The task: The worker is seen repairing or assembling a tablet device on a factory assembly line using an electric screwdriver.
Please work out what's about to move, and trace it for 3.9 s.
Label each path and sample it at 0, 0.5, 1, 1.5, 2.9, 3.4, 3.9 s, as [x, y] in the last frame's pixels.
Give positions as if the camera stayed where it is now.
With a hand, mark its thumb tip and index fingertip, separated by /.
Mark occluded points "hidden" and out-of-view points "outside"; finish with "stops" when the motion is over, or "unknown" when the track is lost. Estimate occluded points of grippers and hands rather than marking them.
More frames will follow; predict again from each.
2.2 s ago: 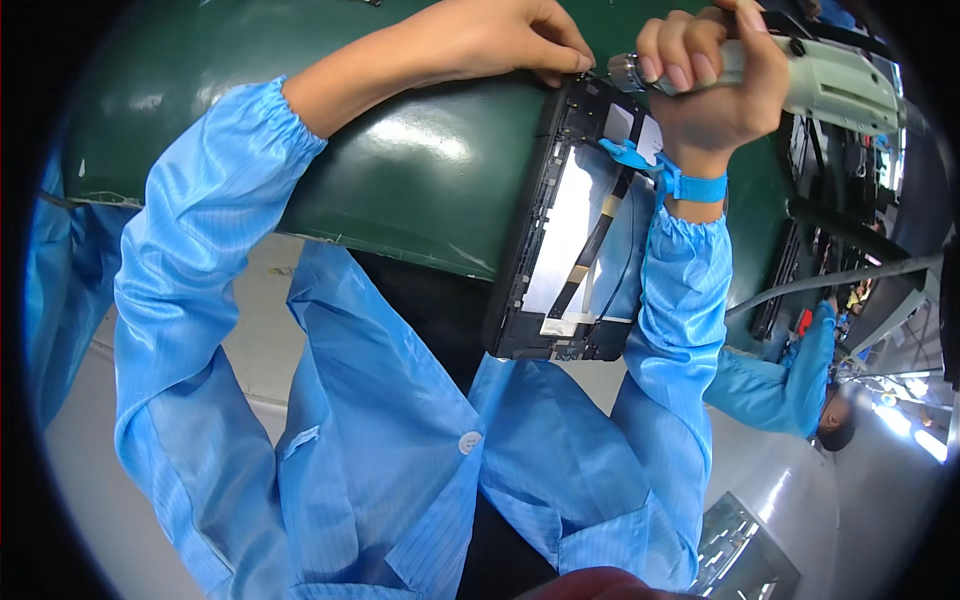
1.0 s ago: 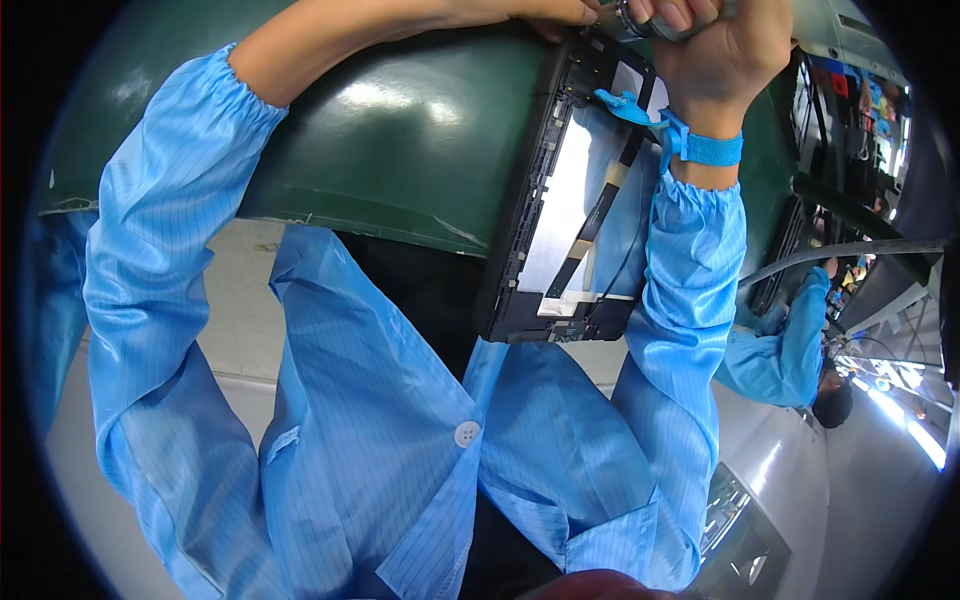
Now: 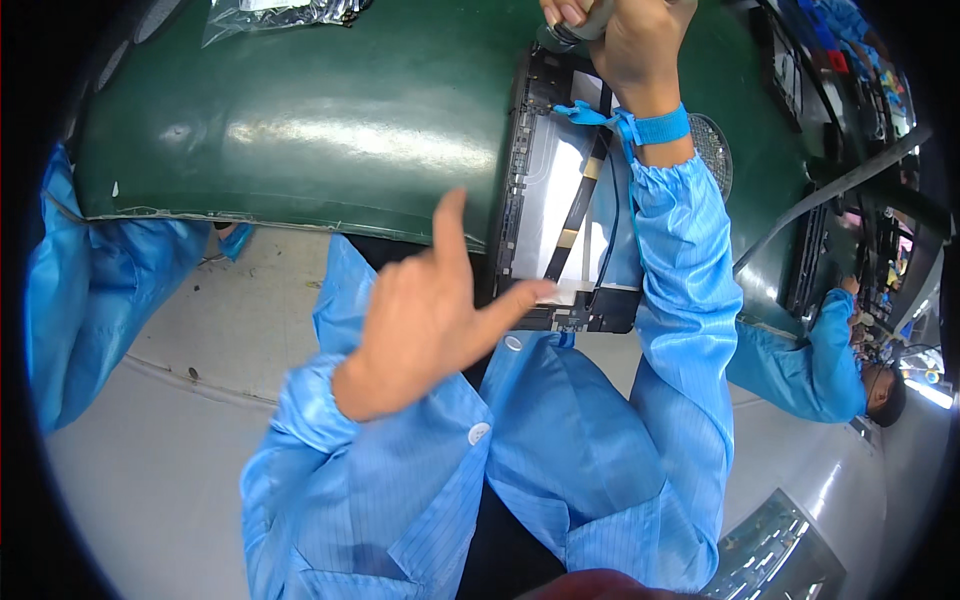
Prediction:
pale green electric screwdriver: [600, 18] [845, 115] [850, 208] [832, 161] [812, 171] stops
open black tablet assembly: [570, 195] [504, 90] outside hidden hidden hidden hidden
left hand: [533, 288]/[453, 205] [382, 149]/[359, 80] outside outside outside unknown
right hand: outside [821, 79]/[803, 46] [837, 175]/[835, 154] [805, 131]/[788, 108] [782, 149]/[759, 110] [778, 140]/[755, 115] [807, 151]/[791, 107]

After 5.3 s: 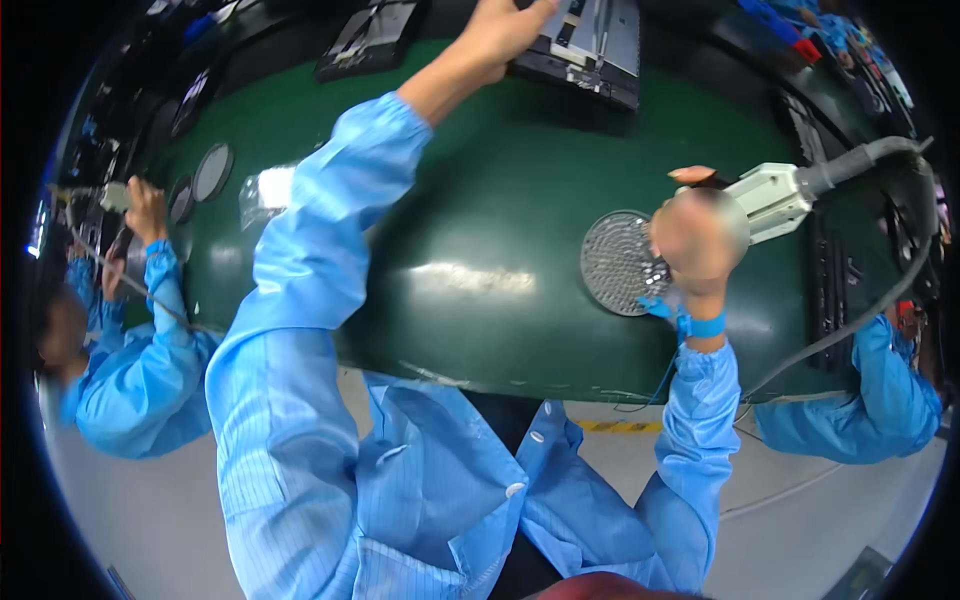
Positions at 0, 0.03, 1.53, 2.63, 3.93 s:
pale green electric screwdriver: [758, 207] [753, 207] [749, 211] [669, 148] hidden
open black tablet assembly: [585, 42] [565, 45] [481, 254] [524, 313] [513, 327]
small metal bracket: hidden hidden [445, 124] [442, 203] [458, 211]
left hand: [554, 0]/[541, 12] [530, 8]/[524, 21] [435, 131]/[431, 124] [434, 204]/[448, 194] [447, 210]/[459, 202]
right hand: [676, 186]/[665, 166] [683, 187]/[672, 167] [692, 193]/[674, 162] [605, 130]/[575, 124] unknown

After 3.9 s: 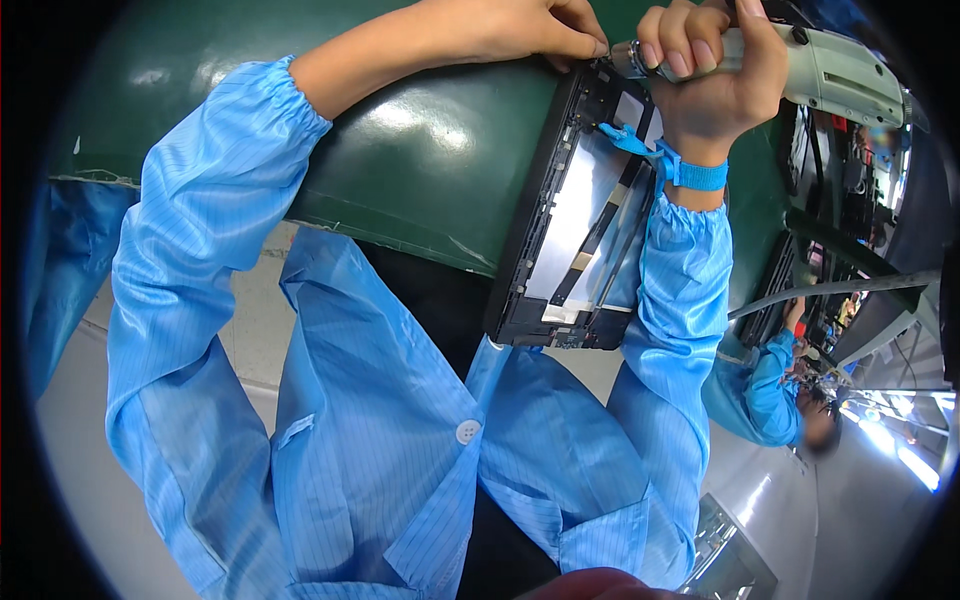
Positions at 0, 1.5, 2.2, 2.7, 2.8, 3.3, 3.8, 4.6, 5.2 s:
pale green electric screwdriver: hidden [786, 58] [842, 201] [821, 241] [821, 244] [808, 260] [804, 256] stops
open black tablet assembly: [585, 213] [579, 213] [657, 39] hidden hidden hidden hidden hidden hidden
left hand: [601, 51]/[598, 48] [585, 35]/[568, 25] [591, 43]/outside outside outside [614, 33]/[614, 20] [607, 34]/[603, 22] [578, 33]/[576, 7] [625, 28]/[624, 18]

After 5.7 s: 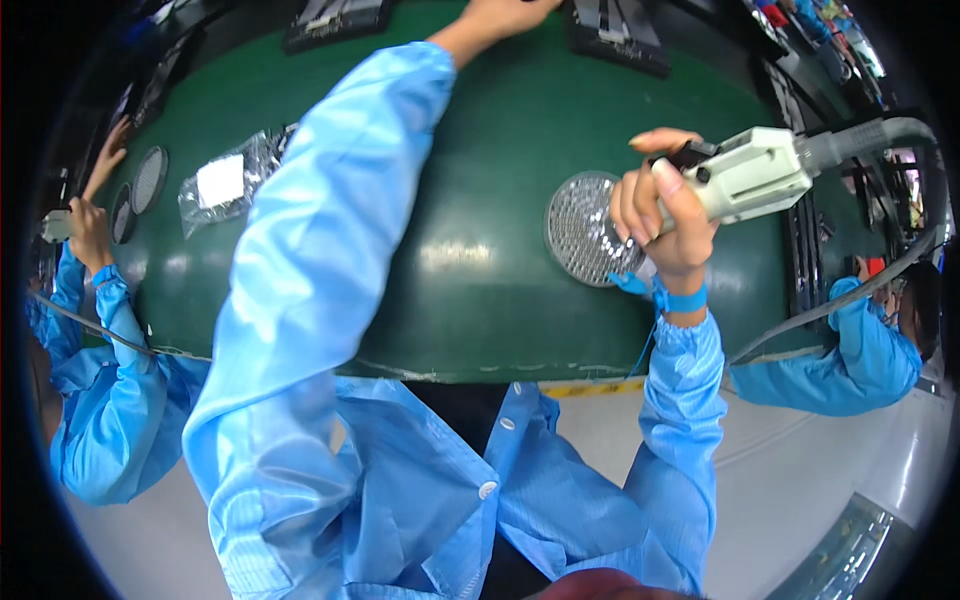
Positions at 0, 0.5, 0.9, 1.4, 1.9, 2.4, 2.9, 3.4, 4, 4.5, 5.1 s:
pale green electric screwdriver: [735, 180] [726, 174] [743, 171] [741, 172] [739, 172] [741, 167] [740, 175] [741, 175] [741, 176] [741, 178] [691, 127]
open black tablet assembly: [615, 30] outside [377, 146] [441, 257] [441, 257] [441, 257] [441, 257] [441, 257] [441, 257] [441, 257] [475, 291]
small metal bracket: hidden hidden hidden hidden [289, 117] [296, 117] [306, 92] [370, 101] [397, 130] [395, 131] [419, 164]
left hand: [536, 2]/outside outside [367, 146]/[329, 94] [297, 204]/[285, 179] [288, 128]/[279, 120] [295, 118]/[283, 115] [304, 93]/[300, 90] [354, 112]/[367, 102] [384, 140]/[387, 127] [385, 138]/[393, 125] [407, 170]/[413, 160]
right hand: [652, 167]/[628, 137] [645, 162]/[632, 136] [686, 153]/[661, 120] unknown

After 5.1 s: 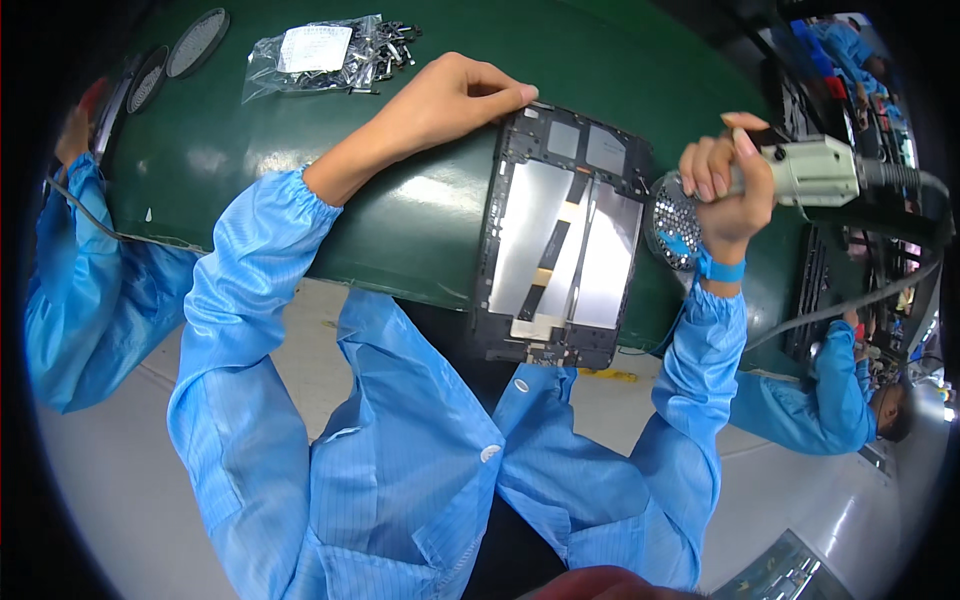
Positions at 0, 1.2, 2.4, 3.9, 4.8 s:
pale green electric screwdriver: [798, 172] [675, 26] [643, 42] [796, 226] [787, 221]
open black tablet assembly: [562, 237] [543, 250] stops
left hand: [529, 102]/[526, 95] [535, 103]/[541, 103] [523, 279]/[514, 205] [578, 104]/[584, 95] [565, 106]/[570, 95]
right hand: [746, 140]/[718, 111] [618, 8]/[574, 4] outside/[545, 11] [757, 190]/[733, 166] [764, 198]/[736, 165]

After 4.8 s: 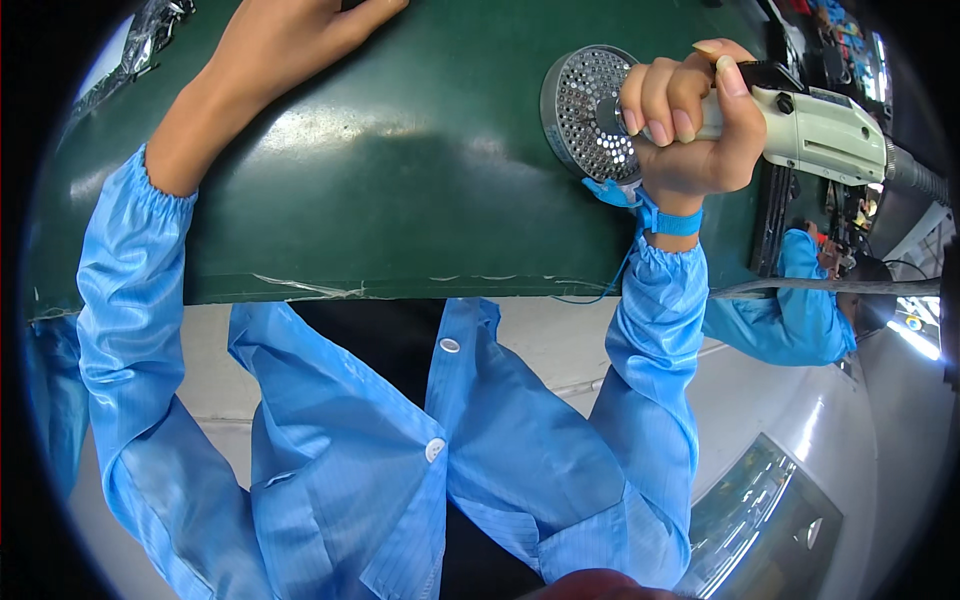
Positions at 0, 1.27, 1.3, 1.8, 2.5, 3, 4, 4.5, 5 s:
pale green electric screwdriver: [787, 127] [812, 127] [812, 128] [785, 120] [802, 95] [797, 96] [795, 94] [795, 92] [799, 80]
open black tablet assembly: hidden hidden hidden outside [358, 57] [386, 127] [386, 127] [386, 127] [406, 158]
right hand: [747, 89]/[701, 35] [771, 83]/[727, 21] [764, 77]/[724, 20] [703, 53]/[699, 27] [740, 33]/outside [733, 32]/outside [734, 38]/outside [736, 40]/outside [741, 23]/outside

